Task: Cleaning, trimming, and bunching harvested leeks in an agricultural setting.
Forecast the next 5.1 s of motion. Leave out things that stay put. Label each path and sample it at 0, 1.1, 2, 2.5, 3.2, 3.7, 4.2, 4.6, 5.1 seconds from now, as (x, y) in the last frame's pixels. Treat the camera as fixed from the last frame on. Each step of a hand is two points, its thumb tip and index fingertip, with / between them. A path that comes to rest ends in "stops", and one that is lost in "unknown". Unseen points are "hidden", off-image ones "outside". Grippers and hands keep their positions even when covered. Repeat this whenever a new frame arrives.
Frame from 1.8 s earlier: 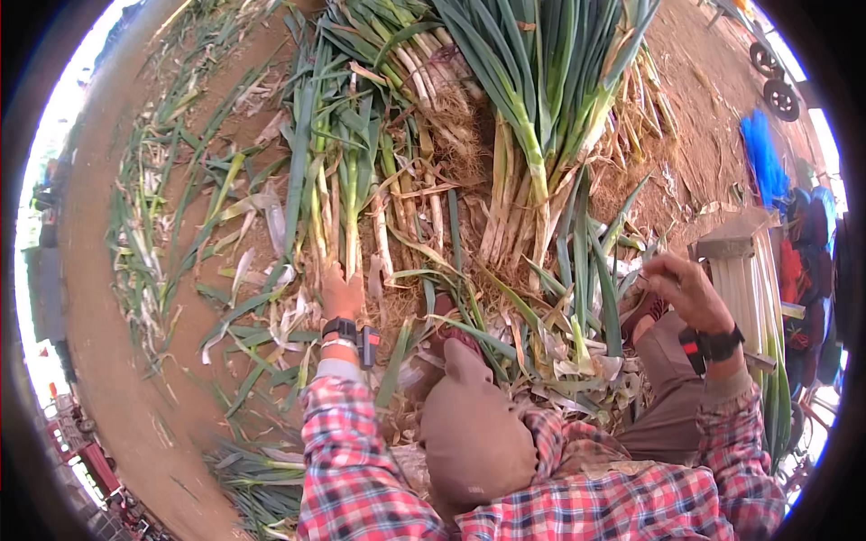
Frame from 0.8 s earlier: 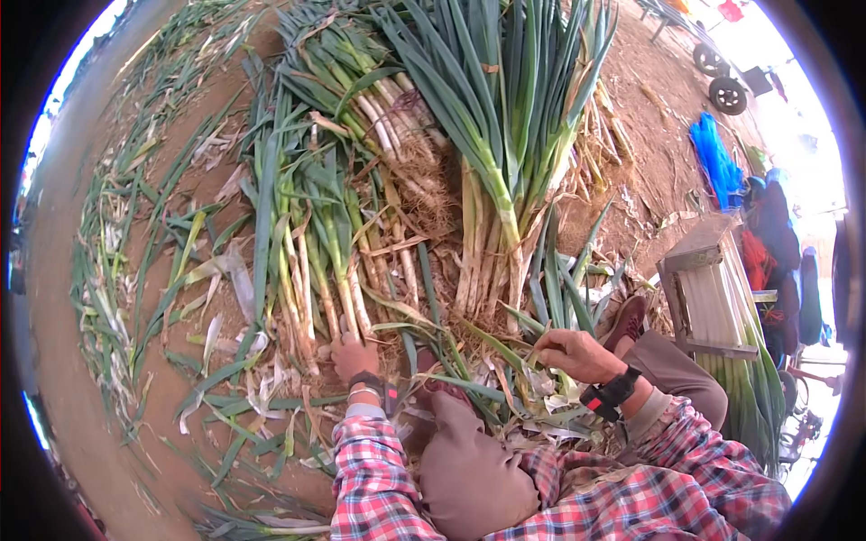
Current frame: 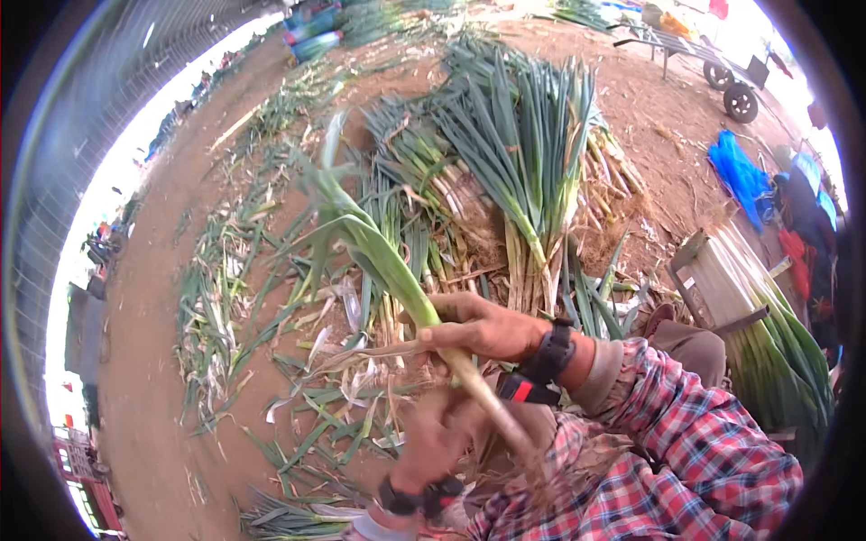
leek with white stalk and green leaves: (419, 308) (440, 306) (555, 360) (517, 368) (497, 387) (337, 331) (415, 361) (591, 316) (600, 274)
left hand: (463, 405)/(458, 408) (413, 284)/(436, 242) (574, 341)/(588, 291) (471, 491)/(449, 382) (524, 369)/(522, 315) (257, 270)/(290, 268) (320, 319)/(359, 295) (559, 304)/(575, 300) (620, 309)/(604, 295)
right hand: (421, 335)/(415, 338) (648, 380)/(651, 357) (608, 436)/(598, 418) (584, 437)/(586, 427) (599, 360)/(587, 366) (637, 401)/(639, 401) (633, 410)/(634, 376) (715, 307)/(697, 268) (800, 185)/(774, 179)

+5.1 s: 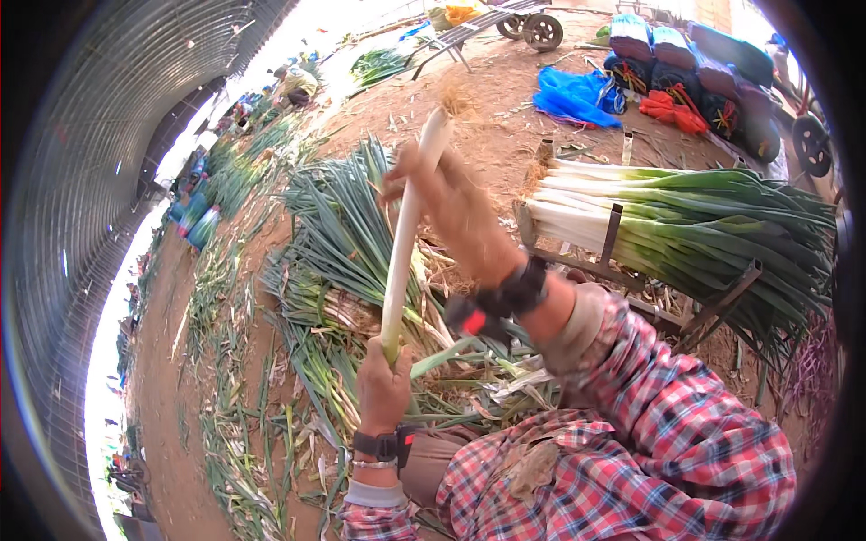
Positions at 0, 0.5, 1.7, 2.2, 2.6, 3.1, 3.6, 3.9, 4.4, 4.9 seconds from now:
leek with white stalk and green leaves: (392, 331) (226, 358) outside (748, 118) hidden (669, 170) (657, 196) (667, 197) stops
left hand: (405, 349)/(391, 348) (257, 358)/(262, 360) (389, 34)/(382, 13) (547, 181)/(543, 171) (595, 180)/(590, 167) (560, 196)/(553, 182) (585, 197)/(578, 184) (585, 200)/(579, 188) (575, 199)/(571, 187) (576, 204)/(572, 191)
right hand: (399, 163)/(390, 184) (500, 154)/(489, 122) outside (695, 10)/(706, 3) unknown

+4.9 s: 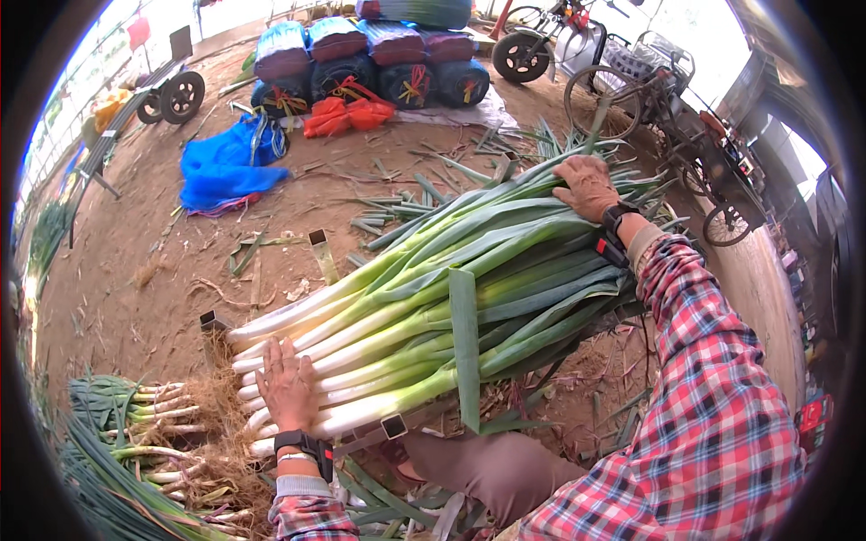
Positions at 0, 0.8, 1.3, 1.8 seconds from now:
left hand: (304, 362)/(286, 342) (322, 347)/(298, 327) (391, 522)/(370, 513) outside
right hand: (554, 190)/(557, 175) (418, 310)/(401, 268) (410, 273)/(379, 258) outside

